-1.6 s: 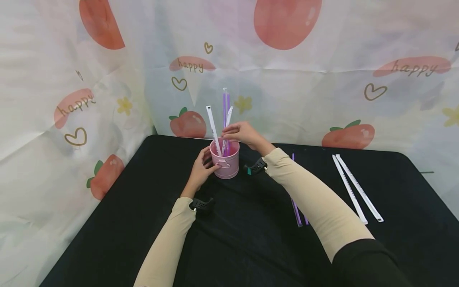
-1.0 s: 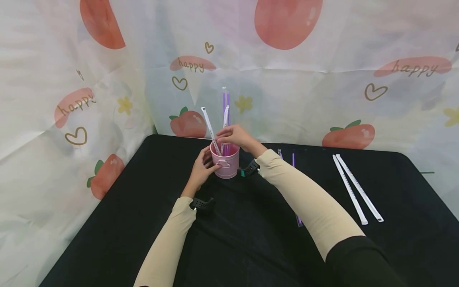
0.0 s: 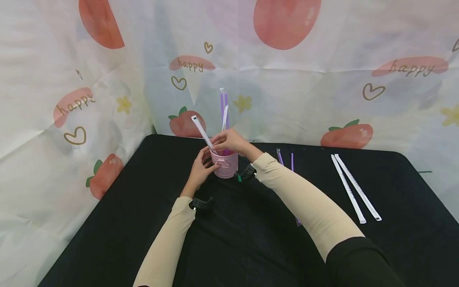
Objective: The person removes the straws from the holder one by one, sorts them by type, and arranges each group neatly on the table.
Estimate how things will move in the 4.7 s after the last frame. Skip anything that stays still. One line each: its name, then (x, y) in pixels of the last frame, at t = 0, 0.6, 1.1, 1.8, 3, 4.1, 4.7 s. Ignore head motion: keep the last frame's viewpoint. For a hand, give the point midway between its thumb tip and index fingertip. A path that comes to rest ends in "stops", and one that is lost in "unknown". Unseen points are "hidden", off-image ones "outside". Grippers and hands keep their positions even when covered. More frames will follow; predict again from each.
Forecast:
white paper-wrapped straw: (208, 141) (209, 139) (212, 129) (221, 119) (253, 103) (287, 118) (311, 122)
right hand: (220, 146) (219, 146) (220, 135) (228, 122) (257, 106) (291, 120) (315, 124)

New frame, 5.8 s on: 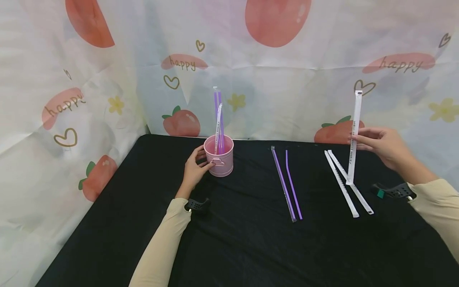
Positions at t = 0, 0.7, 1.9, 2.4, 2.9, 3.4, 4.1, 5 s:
white paper-wrapped straw: (354, 138) (371, 147) (380, 157) (378, 161) (376, 164) (373, 167) (371, 171) (363, 174)
right hand: (358, 137) (375, 143) (384, 151) (382, 156) (378, 159) (375, 162) (372, 165) (364, 166)

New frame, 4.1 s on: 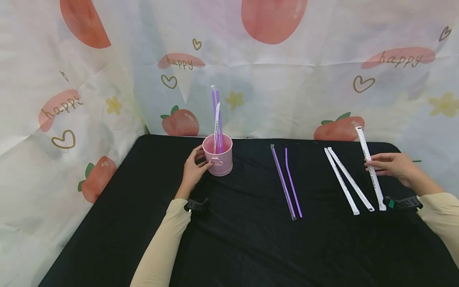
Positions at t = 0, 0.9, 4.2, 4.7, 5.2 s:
white paper-wrapped straw: (371, 168) (363, 171) hidden (361, 180) (361, 180)

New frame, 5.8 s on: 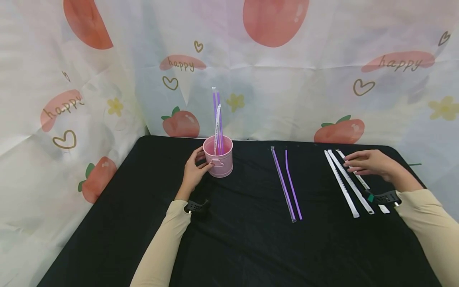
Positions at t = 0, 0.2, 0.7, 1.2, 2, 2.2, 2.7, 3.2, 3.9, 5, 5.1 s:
right hand: (351, 161) (347, 158) (333, 152) (321, 146) (302, 139) (297, 138) (286, 134) (276, 132) (262, 130) (240, 128) (239, 127)

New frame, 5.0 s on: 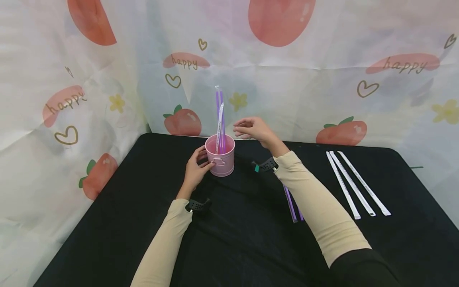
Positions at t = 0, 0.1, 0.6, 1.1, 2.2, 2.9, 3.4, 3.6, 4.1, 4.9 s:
purple straw in clear wrapper: (224, 128) (224, 128) (224, 128) (224, 128) (223, 128) (228, 124) (231, 119) (232, 117) (233, 111) (236, 97)
right hand: (243, 127) (242, 126) (238, 121) (234, 122) (230, 129) (234, 124) (237, 119) (238, 117) (238, 111) (240, 98)

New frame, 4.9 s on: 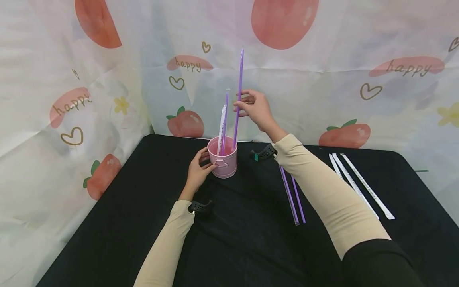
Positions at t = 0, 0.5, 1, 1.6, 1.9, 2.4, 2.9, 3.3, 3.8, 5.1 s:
purple straw in clear wrapper: (239, 99) (242, 98) (258, 109) (275, 132) (283, 147) (283, 162) (281, 172) (281, 176) (281, 178) (281, 182)
right hand: (243, 100) (246, 98) (261, 108) (279, 127) (286, 139) (288, 156) (286, 165) (287, 168) (287, 170) (287, 173)

